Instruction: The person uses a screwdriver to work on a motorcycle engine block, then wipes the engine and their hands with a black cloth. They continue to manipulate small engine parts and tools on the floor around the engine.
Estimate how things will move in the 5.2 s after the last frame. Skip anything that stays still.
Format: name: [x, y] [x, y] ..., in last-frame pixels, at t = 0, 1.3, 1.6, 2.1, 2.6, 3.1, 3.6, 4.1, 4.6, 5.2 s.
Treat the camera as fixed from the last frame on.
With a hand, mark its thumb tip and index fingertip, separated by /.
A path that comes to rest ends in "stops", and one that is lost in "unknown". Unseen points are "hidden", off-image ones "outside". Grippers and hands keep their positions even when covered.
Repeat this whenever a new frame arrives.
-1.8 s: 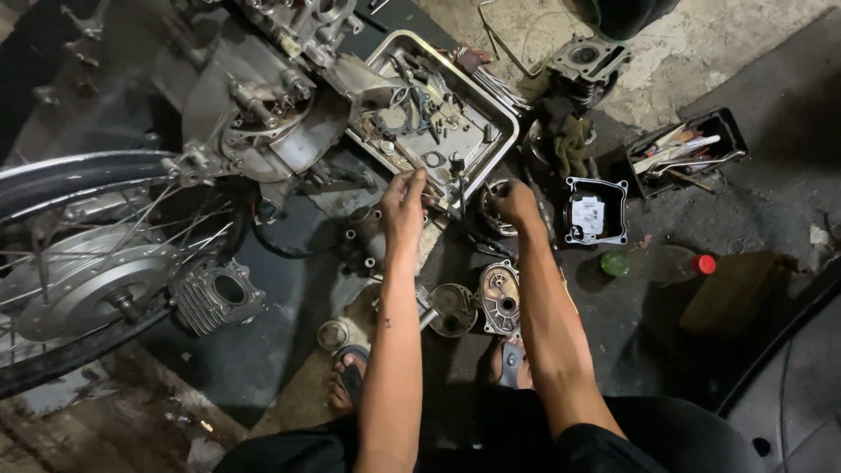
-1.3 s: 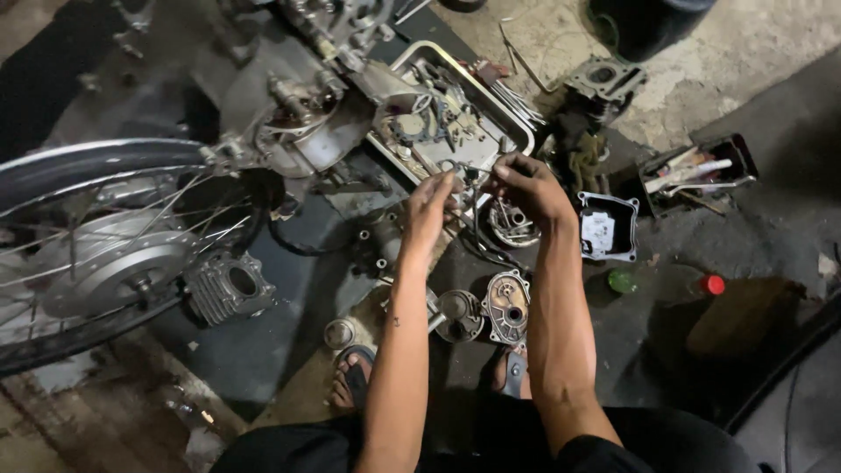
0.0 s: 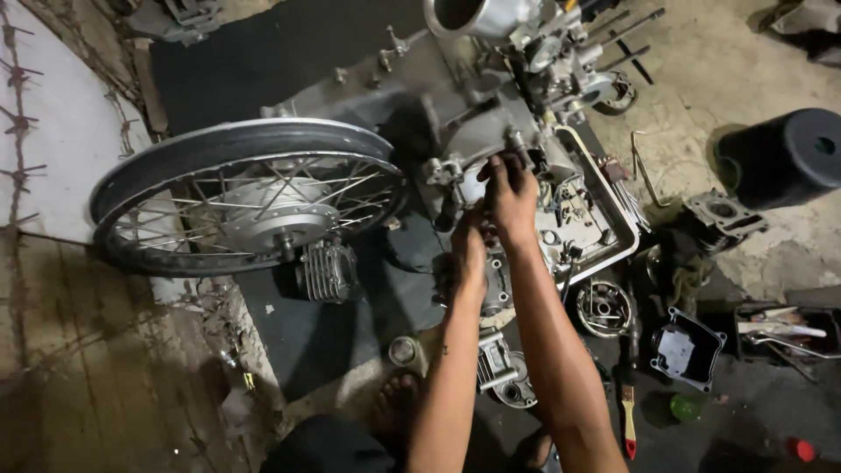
bunch of steel bolts: hidden hidden hidden [531, 250] [538, 259] [531, 261] [514, 266] [521, 268] [535, 259] [488, 249]
left hand: [476, 202]/[490, 209] [494, 218]/[498, 217] [498, 219]/[504, 215] [531, 251]/[539, 235] [552, 260]/[549, 255] [547, 262]/[541, 257] [528, 265]/[524, 261] [536, 266]/[530, 262] [547, 253]/[544, 256] [477, 225]/[491, 230]
right hand: [495, 161]/[488, 162] [502, 150]/[498, 154] [496, 154]/[489, 162] [549, 268]/[546, 242] [628, 338]/[625, 327] [599, 301]/[598, 296] [595, 284]/[595, 267] [588, 287]/[591, 286] [568, 278]/[557, 276] [491, 220]/[490, 207]

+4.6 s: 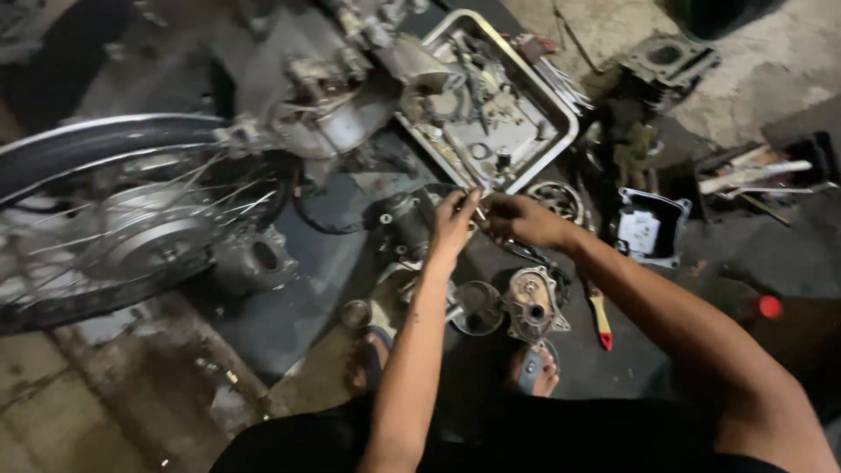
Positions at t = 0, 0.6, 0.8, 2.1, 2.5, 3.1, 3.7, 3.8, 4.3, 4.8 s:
bunch of steel bolts: [464, 205] [405, 210] [408, 211] [427, 218] [427, 218] [426, 224] [442, 222] [445, 222] [460, 220] [457, 219]
long steel bolt: [481, 214] hidden hidden [345, 149] [347, 143] [357, 135] hidden hidden hidden hidden
left hand: [473, 196]/[474, 199] [384, 189]/[405, 187] [399, 197]/[415, 191] [411, 205]/[425, 200] [413, 201]/[424, 199] [415, 204]/[425, 200] [412, 199]/[426, 202] [425, 206]/[433, 211] [452, 196]/[460, 202] [452, 199]/[456, 203]
right hand: [490, 224]/[481, 222] [388, 183]/[386, 167] [373, 174]/[368, 157] [379, 175]/[357, 151] [380, 170]/[361, 154] [359, 147]/[358, 130] [381, 160]/[362, 146] [386, 171]/[371, 157] [567, 218]/[562, 197] [571, 245]/[571, 238]

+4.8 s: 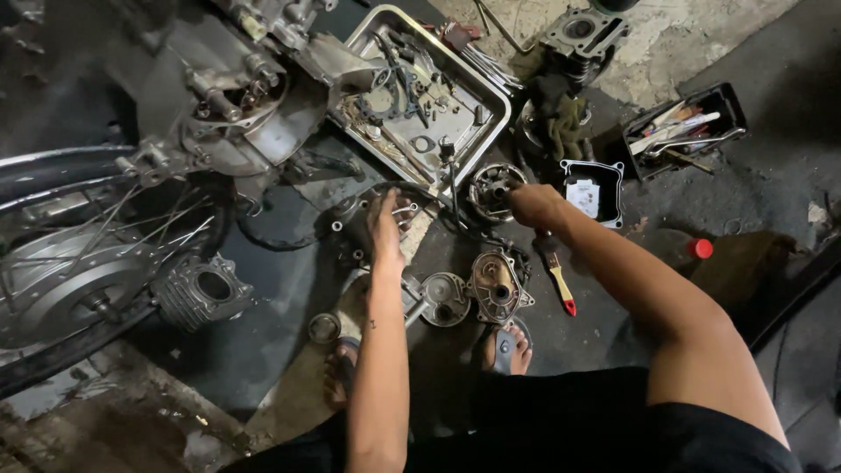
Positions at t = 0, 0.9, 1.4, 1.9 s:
bunch of steel bolts: [401, 210] [404, 209] [396, 198] [378, 219]
long steel bolt: hidden hidden [377, 180] [278, 165]
left hand: [391, 191]/[398, 193] [393, 189]/[401, 190] [389, 188]/[396, 190] [368, 204]/[378, 198]
right hand: [519, 216]/[518, 209] [488, 202]/[488, 187] [400, 185]/[389, 176] [306, 169]/[291, 157]

